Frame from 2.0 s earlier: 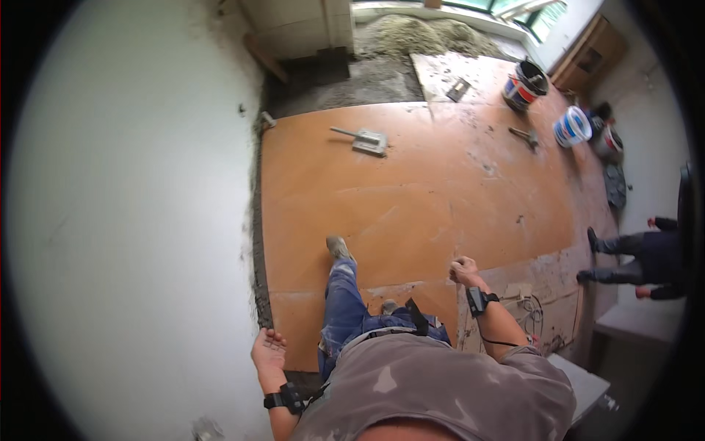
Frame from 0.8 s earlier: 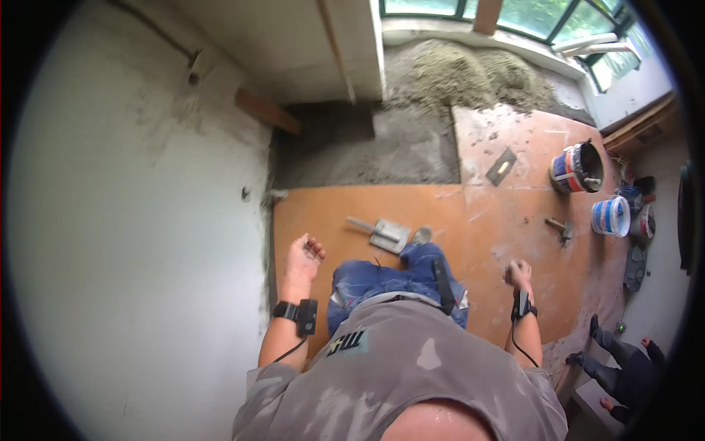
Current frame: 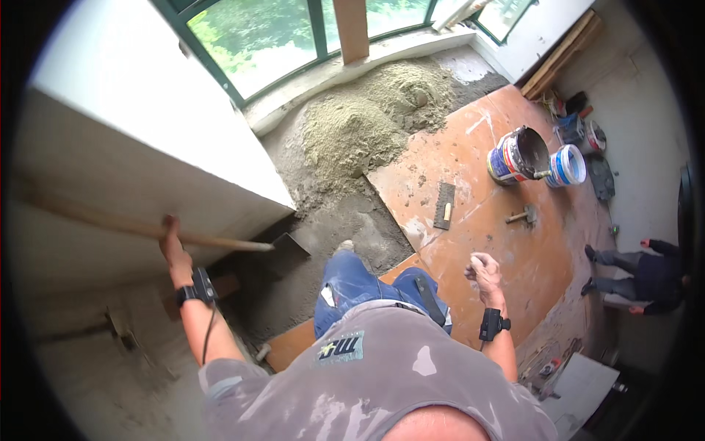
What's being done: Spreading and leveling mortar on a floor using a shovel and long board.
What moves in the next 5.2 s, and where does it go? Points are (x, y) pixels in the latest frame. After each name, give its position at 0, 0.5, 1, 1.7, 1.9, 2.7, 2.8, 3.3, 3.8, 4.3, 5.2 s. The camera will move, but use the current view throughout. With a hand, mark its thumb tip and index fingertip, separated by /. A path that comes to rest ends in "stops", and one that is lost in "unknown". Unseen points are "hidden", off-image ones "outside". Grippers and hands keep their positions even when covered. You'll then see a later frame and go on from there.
long wooden-handled shovel: (182, 236) (327, 173) (470, 297) (349, 324) (327, 306) (295, 275) (294, 273) (290, 240) (319, 221) (318, 293) (295, 235)
left hand: (176, 223)/(170, 221) (332, 213)/(322, 213) (456, 293)/(459, 290) (353, 319)/(357, 324) (331, 296)/(336, 298) (315, 250)/(311, 250) (315, 251)/(311, 252) (318, 228)/(314, 231) (339, 211)/(334, 212) (332, 261)/(327, 262) (317, 201)/(314, 201)
right hand: (477, 258)/(475, 257) (496, 167)/(510, 144) (610, 362)/(631, 355) outside (373, 422)/(382, 422) (331, 422)/(322, 431) (327, 422)/(321, 431) (304, 405)/(306, 411) (319, 399)/(324, 403) outside (338, 368)/(345, 367)

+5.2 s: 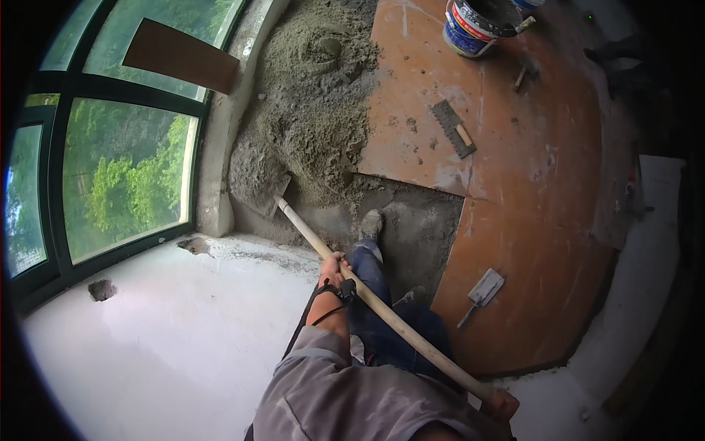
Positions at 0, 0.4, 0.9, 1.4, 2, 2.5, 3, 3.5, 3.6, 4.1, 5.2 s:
long wooden-handled shovel: (346, 272) (348, 269) (349, 190) (344, 181) (439, 323) (342, 255) (364, 282) (337, 178) (334, 185) (428, 314) (356, 296)
left hand: (341, 253)/(340, 258) (349, 252)/(350, 256) (345, 172)/(345, 175) (351, 170)/(346, 171) (440, 302)/(439, 308) (348, 247)/(347, 250) (376, 279)/(376, 282) (331, 163)/(323, 166) (330, 166)/(323, 170) (427, 293)/(425, 297) (362, 288)/(362, 291)
right hand: (489, 394)/(495, 392) (477, 395)/(481, 398) (456, 380)/(463, 378) (456, 387)/(456, 380) (572, 419)/(576, 418) (509, 385)/(515, 382) (504, 401)/(509, 402) (442, 384)/(450, 379) (442, 388)/(446, 382) (567, 406)/(574, 400) (488, 396)/(491, 398)

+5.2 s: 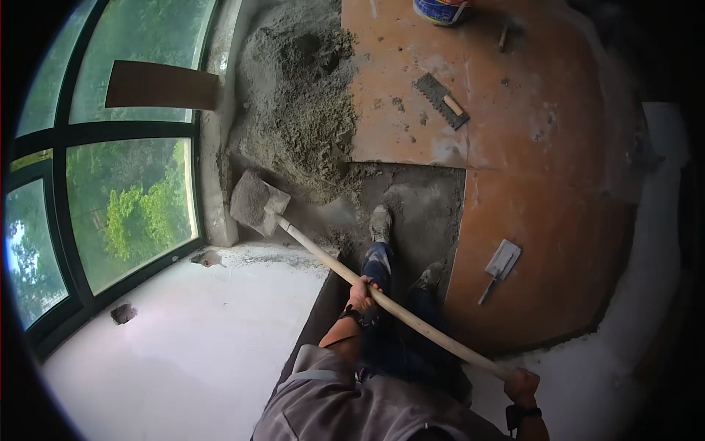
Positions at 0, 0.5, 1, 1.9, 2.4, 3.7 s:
long wooden-handled shovel: (363, 286) (375, 278) (420, 305) (362, 292) (408, 304) (369, 234)
left hand: (371, 277)/(370, 280) (385, 269)/(380, 272) (417, 281)/(417, 286) (368, 281)/(369, 284) (411, 294)/(411, 296) (367, 220)/(368, 223)
right hand: (509, 376)/(512, 379) (504, 386)/(510, 383) (584, 389)/(590, 383) (498, 397)/(504, 398) (518, 399)/(522, 400) (499, 404)/(506, 404)

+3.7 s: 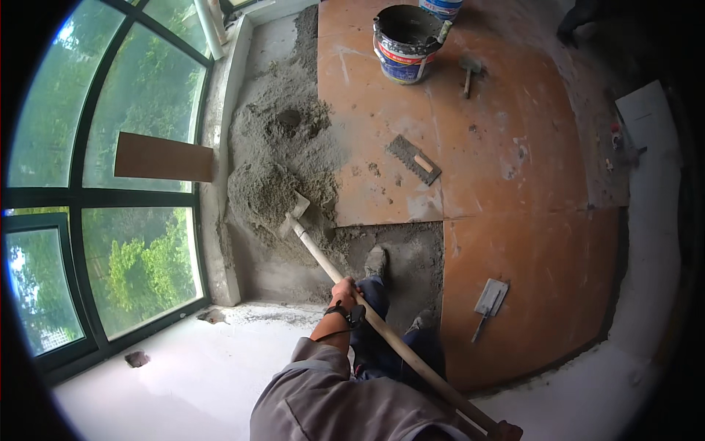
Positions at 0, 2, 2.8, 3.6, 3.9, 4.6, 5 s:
long wooden-handled shovel: (351, 292) (376, 305) (338, 306) (418, 362) (316, 310) (334, 320) (346, 319)
left hand: (351, 280)/(352, 282) (376, 293)/(378, 295) (334, 291)/(325, 293) (424, 346)/(422, 351) (336, 300)/(334, 304) (338, 309)/(339, 312) (353, 309)/(351, 311)
right hand: (492, 430)/(499, 430) (556, 383)/(561, 383) (482, 402)/(486, 398) outside (480, 419)/(480, 428) (475, 416)/(478, 421) (479, 418)/(484, 416)

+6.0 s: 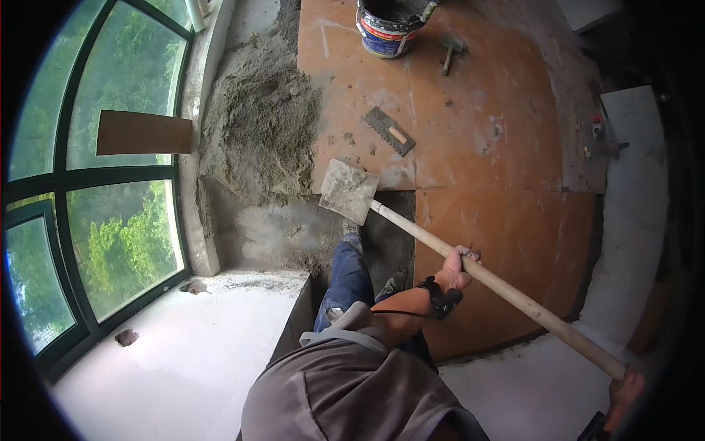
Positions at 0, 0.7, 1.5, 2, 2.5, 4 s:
long wooden-handled shovel: (463, 261) (363, 269) (375, 300) (364, 327) (346, 324) (297, 267)
left hand: (465, 249)/(465, 252) (368, 260)/(368, 265) (376, 286)/(375, 289) (375, 323)/(374, 324) (350, 310)/(350, 311) (304, 255)/(302, 258)
right hand: (622, 374)/(628, 368) (516, 377)/(521, 378) (516, 389)/(523, 390) (465, 433)/(467, 438) (458, 431)/(461, 435) (415, 375)/(418, 374)

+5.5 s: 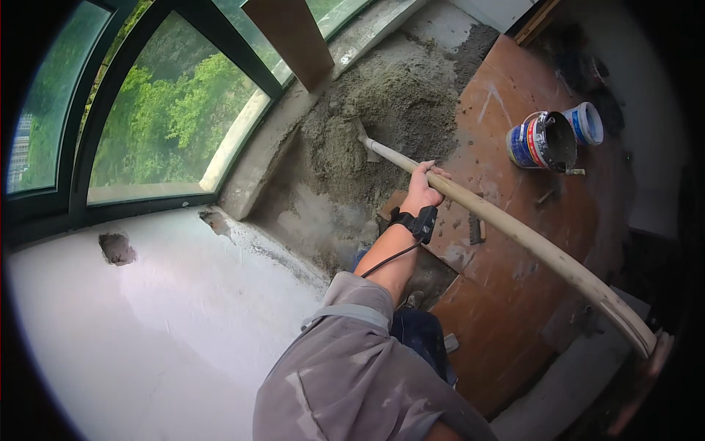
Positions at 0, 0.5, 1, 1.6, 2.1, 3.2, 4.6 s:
long wooden-handled shovel: (436, 181) (400, 260) (432, 347) (435, 350) (439, 345) (401, 294) (426, 336)
left hand: (436, 161)/(434, 168) (369, 225)/(372, 232) (430, 329)/(429, 334) (436, 335)/(434, 338) (437, 329)/(435, 333) (398, 277)/(398, 278) (420, 313)/(416, 318)

